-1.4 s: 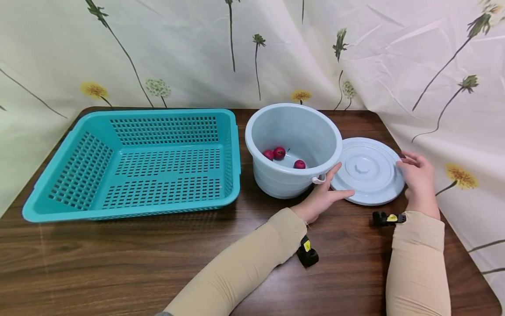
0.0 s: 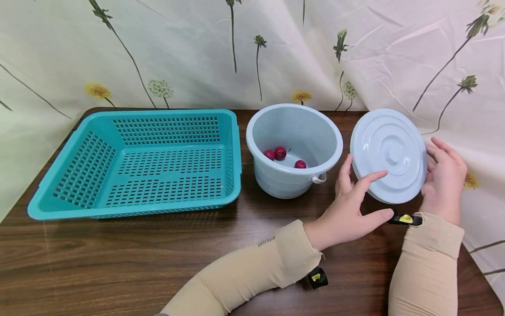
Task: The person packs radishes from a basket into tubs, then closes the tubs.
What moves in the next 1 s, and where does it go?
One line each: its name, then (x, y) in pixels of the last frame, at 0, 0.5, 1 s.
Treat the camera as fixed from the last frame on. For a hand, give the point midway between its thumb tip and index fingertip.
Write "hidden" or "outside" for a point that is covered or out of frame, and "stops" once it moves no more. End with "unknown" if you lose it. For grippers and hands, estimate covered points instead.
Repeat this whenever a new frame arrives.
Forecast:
light blue round lid: (389, 156) (383, 142) (366, 128)
left hand: (377, 192) (369, 171) (335, 137)
right hand: (416, 138) (414, 130) (412, 123)

